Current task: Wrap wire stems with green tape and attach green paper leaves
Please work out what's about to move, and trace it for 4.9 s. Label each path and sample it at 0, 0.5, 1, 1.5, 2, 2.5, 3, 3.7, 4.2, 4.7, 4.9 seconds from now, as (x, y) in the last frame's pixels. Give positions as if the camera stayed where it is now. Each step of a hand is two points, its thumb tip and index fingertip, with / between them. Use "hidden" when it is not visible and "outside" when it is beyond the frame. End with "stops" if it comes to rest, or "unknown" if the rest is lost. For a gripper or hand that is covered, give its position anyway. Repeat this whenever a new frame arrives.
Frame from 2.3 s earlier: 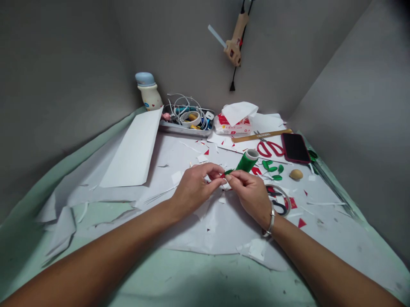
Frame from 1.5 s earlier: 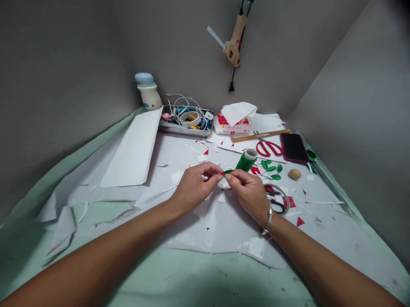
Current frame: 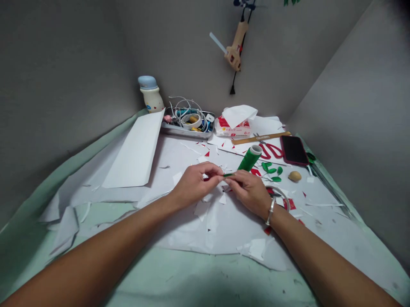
green leaf on wire stem: (227, 175) (230, 191) (227, 192) (221, 182) (220, 178) (223, 171) (228, 175) (223, 174) (224, 171) (229, 179) (221, 176)
left hand: (221, 177)/(223, 180) (222, 189)/(228, 192) (219, 192)/(225, 195) (215, 187)/(220, 190) (212, 179)/(217, 182) (216, 174)/(217, 176) (222, 178)/(223, 180) (215, 176)/(218, 179) (218, 174)/(218, 176) (223, 181)/(224, 183) (214, 178)/(218, 180)
right hand: (228, 181)/(223, 183) (232, 175)/(227, 178) (231, 178)/(226, 181) (225, 186)/(220, 189) (223, 191)/(219, 193) (225, 189)/(221, 192) (228, 183)/(223, 185) (224, 191)/(219, 194) (224, 188)/(220, 191) (228, 183)/(223, 186) (223, 191)/(219, 194)

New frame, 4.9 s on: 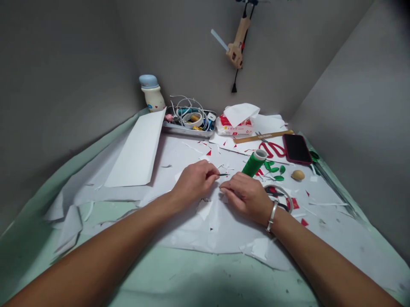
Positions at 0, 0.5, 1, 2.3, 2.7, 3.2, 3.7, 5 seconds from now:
green leaf on wire stem: (223, 175) (226, 170) (230, 175) (227, 176) (226, 186) (233, 194) (229, 190) (228, 188)
left hand: (216, 177)/(220, 179) (218, 173)/(220, 175) (223, 177)/(225, 179) (222, 181)/(222, 182) (220, 186)/(222, 189) (226, 195)/(229, 197) (220, 189)/(225, 192) (220, 186)/(226, 189)
right hand: (225, 190)/(221, 193) (226, 188)/(222, 192) (230, 181)/(226, 185) (230, 184)/(227, 188) (230, 184)/(227, 187) stops

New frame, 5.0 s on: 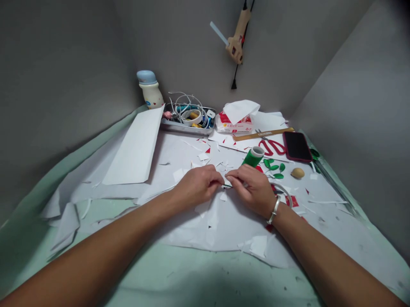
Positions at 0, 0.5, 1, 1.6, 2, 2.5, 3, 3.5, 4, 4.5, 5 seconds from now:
green leaf on wire stem: (227, 186) (223, 174) (226, 167) (226, 168) (232, 187) (228, 191) (225, 171) (232, 186) (224, 185) (231, 190) (233, 188)
left hand: (218, 183)/(224, 186) (214, 175)/(218, 177) (218, 170)/(220, 171) (218, 170)/(220, 171) (222, 185)/(228, 188) (219, 190)/(225, 192) (216, 174)/(220, 176) (223, 184)/(228, 186) (216, 183)/(222, 185) (224, 188)/(228, 190) (223, 188)/(227, 191)
right hand: (230, 179)/(225, 182) (224, 188)/(220, 189) (224, 186)/(221, 189) (225, 185)/(221, 188) (233, 174)/(229, 178) (230, 177)/(226, 181) (224, 189)/(221, 191) (232, 177)/(226, 179) (227, 185)/(223, 187) (230, 180)/(226, 184) (230, 180)/(227, 185)

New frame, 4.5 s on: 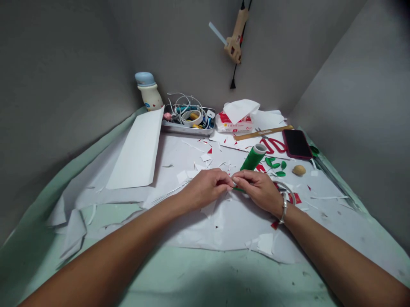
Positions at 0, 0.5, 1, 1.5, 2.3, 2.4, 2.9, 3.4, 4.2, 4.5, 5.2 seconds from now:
green leaf on wire stem: (237, 188) (238, 187) (230, 175) (234, 177) (232, 169) (228, 167) (235, 172) (236, 186) (235, 174) (228, 180) (227, 176)
left hand: (229, 187)/(233, 189) (229, 187)/(233, 190) (221, 178)/(225, 181) (226, 178)/(230, 180) (224, 171)/(227, 172) (219, 170)/(223, 172) (227, 174)/(230, 176) (227, 184)/(233, 186) (227, 175)/(230, 176) (220, 180)/(225, 182) (218, 177)/(223, 179)
right hand: (235, 179)/(231, 183) (235, 179)/(232, 184) (231, 190)/(227, 192) (233, 178)/(228, 181) (230, 181)/(226, 184) (228, 185)/(223, 188) (234, 176)/(229, 180) (237, 173)/(232, 176) (231, 178)/(227, 181) (232, 182)/(227, 185) (231, 184)/(226, 187)

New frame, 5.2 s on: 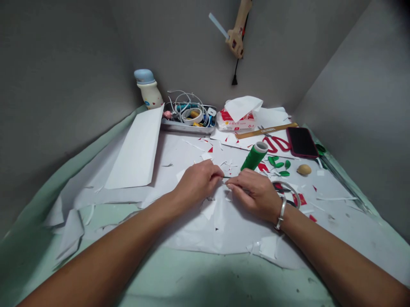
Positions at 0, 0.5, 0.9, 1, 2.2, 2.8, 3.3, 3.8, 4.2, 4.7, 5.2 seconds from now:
green leaf on wire stem: (227, 177) (227, 171) (236, 178) (233, 171) (232, 190) (234, 172) (235, 170) (236, 169) (235, 169) (235, 170) (229, 167)
left hand: (218, 178)/(223, 180) (218, 173)/(222, 175) (228, 179)/(231, 180) (226, 174)/(228, 175) (225, 189)/(229, 191) (226, 176)/(229, 177) (223, 176)/(231, 172) (229, 176)/(231, 172) (228, 176)/(229, 164) (228, 175)/(230, 175) (223, 172)/(224, 174)
right hand: (231, 186)/(226, 189) (228, 188)/(224, 191) (236, 175)/(232, 178) (233, 181)/(228, 184) (233, 181)/(229, 185) (236, 176)/(229, 174) (232, 175)/(231, 181) (234, 173)/(233, 182) (233, 173)/(233, 182) (233, 173)/(232, 182) (229, 182)/(222, 182)

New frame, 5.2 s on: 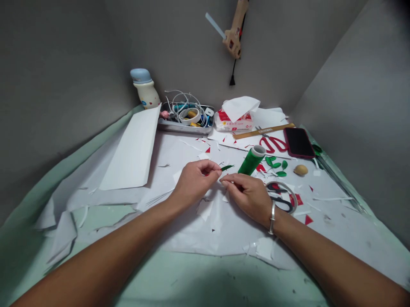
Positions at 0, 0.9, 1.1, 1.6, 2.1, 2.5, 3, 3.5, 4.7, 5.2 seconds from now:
green thread spool: (252, 160) (253, 156) (254, 154) (252, 158) (252, 158) (256, 151) (255, 153) (254, 156) stops
green leaf on wire stem: (226, 168) (224, 168) (227, 185) (223, 173) (224, 170) (234, 183) (230, 190) (226, 187) (224, 181) (224, 170)
left hand: (220, 173)/(221, 175) (215, 171)/(219, 174) (218, 185)/(224, 187) (213, 175)/(218, 178) (214, 173)/(219, 175) (225, 184)/(229, 186) (221, 189)/(227, 193) (217, 187)/(222, 189) (217, 184)/(221, 186) (216, 173)/(219, 175)
right hand: (225, 183)/(219, 183) (227, 186)/(222, 189) (232, 180)/(227, 181) (225, 189)/(220, 191) (224, 189)/(220, 192) (233, 174)/(229, 177) (234, 174)/(229, 178) (230, 181)/(224, 184) (227, 186)/(222, 188) (225, 189)/(221, 192)

